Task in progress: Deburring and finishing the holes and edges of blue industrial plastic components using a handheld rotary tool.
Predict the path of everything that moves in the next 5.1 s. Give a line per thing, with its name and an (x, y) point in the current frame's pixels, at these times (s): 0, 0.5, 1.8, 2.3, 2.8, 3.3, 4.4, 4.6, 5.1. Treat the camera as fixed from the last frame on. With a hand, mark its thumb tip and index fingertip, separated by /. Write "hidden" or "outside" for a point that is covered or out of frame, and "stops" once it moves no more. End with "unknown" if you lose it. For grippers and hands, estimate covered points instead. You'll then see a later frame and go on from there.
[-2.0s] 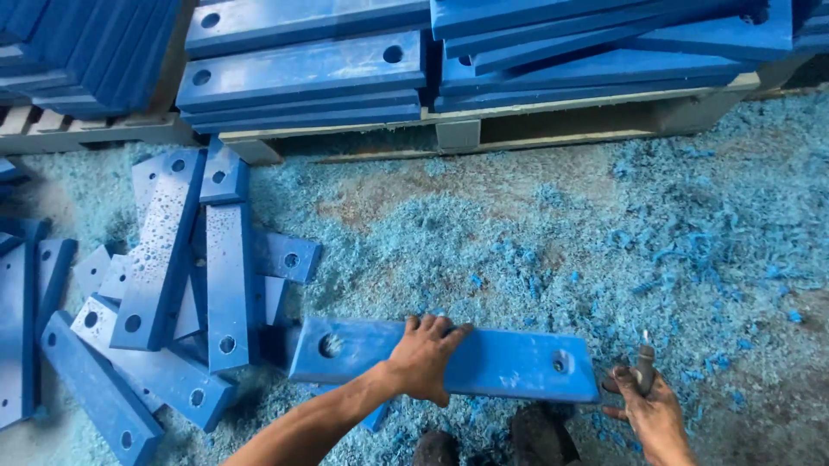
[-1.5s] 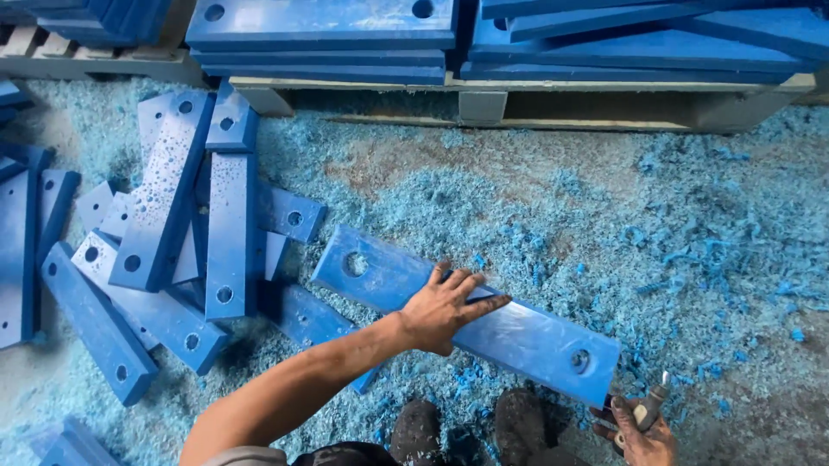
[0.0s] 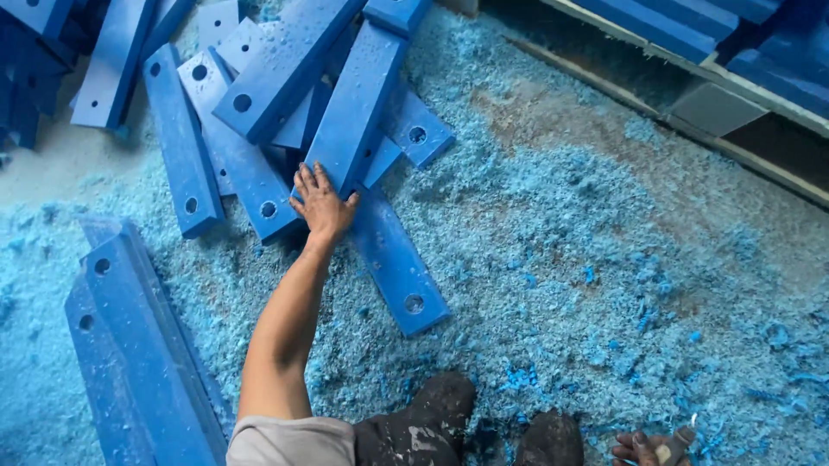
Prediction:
handheld deburring tool: (671, 447) outside (607, 337) (569, 300) (570, 316) (576, 283) (615, 335) (602, 336) (594, 333)
blue two-hole plastic plate: (352, 114) (356, 119) (459, 265) (455, 263) (452, 264) (444, 259) (456, 256) (460, 259) (456, 278)
left hand: (357, 196)/(311, 161) (368, 211)/(317, 169) (477, 321)/(505, 259) (479, 315)/(507, 258) (482, 315)/(507, 262) (479, 306)/(502, 257) (446, 292)/(424, 283) (478, 329)/(498, 272) (484, 333)/(514, 274)
right hand: (640, 444)/(637, 447) (623, 458)/(630, 458) (606, 348)/(605, 324) (575, 308)/(570, 294) (576, 328)/(574, 313) (583, 284)/(582, 285) (608, 339)/(616, 336) (591, 341)/(596, 326) (596, 344)/(596, 322)

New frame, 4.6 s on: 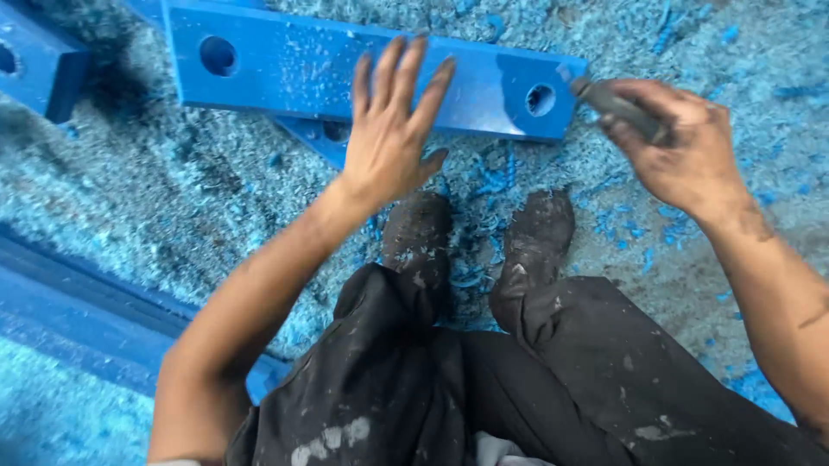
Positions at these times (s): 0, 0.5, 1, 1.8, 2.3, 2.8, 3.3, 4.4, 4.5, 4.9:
handheld deburring tool: (622, 110) (604, 103) (573, 83) (558, 118) (599, 70) (618, 89) (540, 111) (620, 113) (605, 108) (576, 84)
blue two-hole plastic plate: (376, 78) (384, 104) (376, 96) (373, 89) (371, 90) (380, 92) (373, 96) (387, 96) (390, 96) (376, 96)
left hand: (436, 153)/(443, 58) (443, 145)/(466, 40) (443, 133)/(466, 33) (440, 123)/(470, 30) (437, 123)/(469, 30) (443, 138)/(462, 31) (441, 138)/(461, 34) (431, 146)/(442, 39) (431, 144)/(445, 38) (422, 144)/(436, 41)
right hand: (604, 124)/(612, 96) (608, 120)/(606, 84) (594, 89)/(581, 71) (564, 127)/(547, 108) (602, 74)/(590, 68) (606, 91)/(607, 73) (548, 120)/(536, 107) (615, 123)/(619, 97) (597, 116)/(596, 96) (574, 88)/(575, 82)

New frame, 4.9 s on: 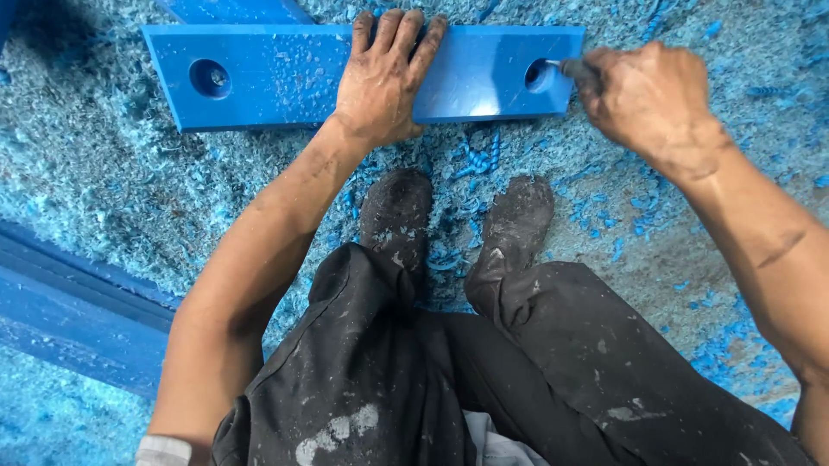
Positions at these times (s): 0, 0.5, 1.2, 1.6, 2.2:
handheld deburring tool: (580, 74) (674, 79) (658, 114) (593, 86) (538, 43)
blue two-hole plastic plate: (369, 75) (374, 82) (342, 83) (343, 75) (349, 72)
left hand: (415, 129)/(437, 18) (417, 132)/(438, 26) (290, 74)/(316, 93) (410, 134)/(401, 11) (402, 119)/outside
right hand: (579, 78)/(578, 72) (693, 73)/(674, 73) (657, 118)/(660, 114) (580, 109)/(590, 72) (544, 50)/(546, 26)

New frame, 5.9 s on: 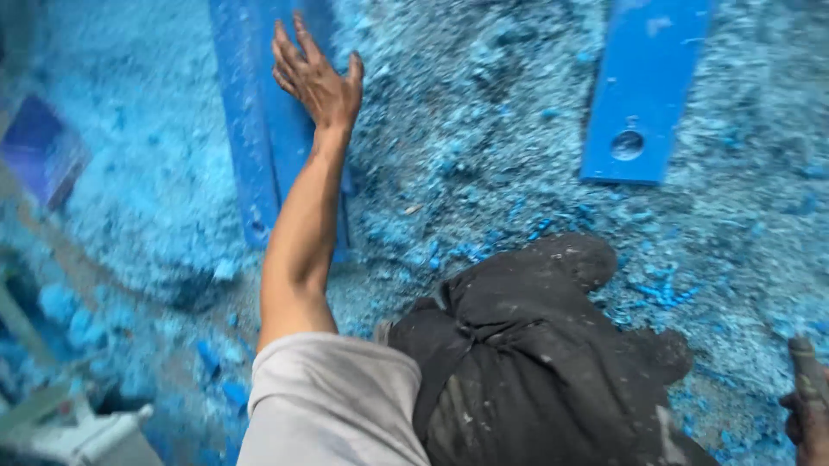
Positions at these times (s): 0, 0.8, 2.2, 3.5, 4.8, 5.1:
handheld deburring tool: (810, 382) (792, 403) outside outside outside outside
blue two-hole plastic plate: (650, 71) (674, 10) (723, 173) (737, 165) outside (801, 128)
left hand: (354, 54)/(282, 22) (641, 95)/(721, 110) (696, 244)/outside (704, 243)/outside outside (828, 144)/(756, 94)
right hand: (814, 387)/(817, 375) (775, 409)/(793, 386) outside (828, 321)/outside outside outside

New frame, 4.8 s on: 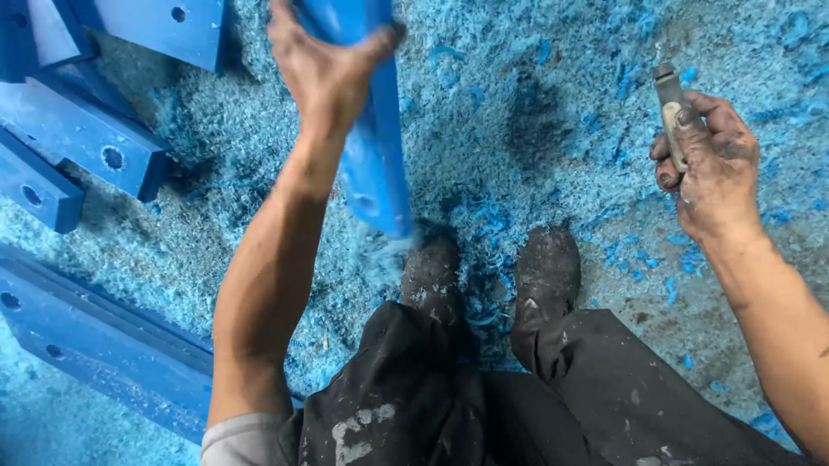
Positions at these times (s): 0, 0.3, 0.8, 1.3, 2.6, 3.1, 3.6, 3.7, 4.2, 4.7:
handheld deburring tool: (674, 116) (651, 126) (589, 100) (557, 59) (548, 86) (603, 71) (639, 93) (620, 124) (690, 120) (722, 122)
blue two-hole plastic plate: (363, 97) (367, 96) (369, 89) (402, 122) (400, 113) (419, 113) (398, 128) (394, 145) (368, 159) hidden
left hand: (398, 31)/outside (358, 103)/(331, 114) (406, 127)/(408, 32) (442, 163)/(439, 69) (442, 155)/(439, 62) (407, 171)/(386, 83) (411, 178)/(385, 90) (420, 184)/(390, 93) (347, 211)/(342, 89) unknown
right hand: (677, 115)/(674, 104) (653, 132)/(654, 115) (587, 117)/(588, 84) (573, 66)/(560, 55) (555, 76)/(554, 74) (596, 96)/(600, 66) (626, 113)/(626, 85) (604, 143)/(602, 116) (670, 138)/(668, 108) (712, 129)/(713, 101)

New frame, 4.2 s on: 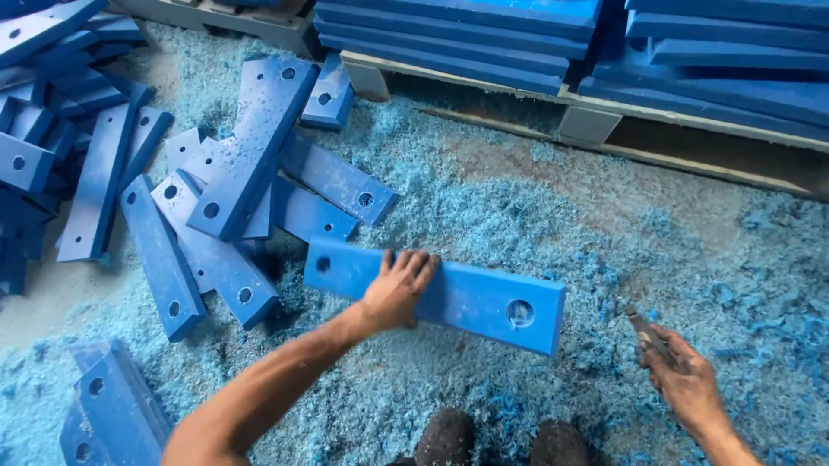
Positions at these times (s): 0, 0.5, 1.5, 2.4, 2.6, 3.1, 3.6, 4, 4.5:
handheld deburring tool: (654, 342) (681, 351) (649, 380) (595, 346) (582, 330) (600, 341) (618, 328) (575, 298) (532, 284)
blue two-hole plastic plate: (332, 177) (332, 177) (332, 177) (301, 146) (346, 159) (427, 209) (440, 281) (441, 261) (442, 266)
right hand: (641, 350)/(640, 333) (672, 353)/(674, 337) (642, 385)/(648, 370) (587, 355)/(592, 342) (577, 335)/(581, 323) (593, 348)/(599, 334) (605, 339)/(612, 327) (576, 311)/(573, 287) (539, 289)/(528, 283)

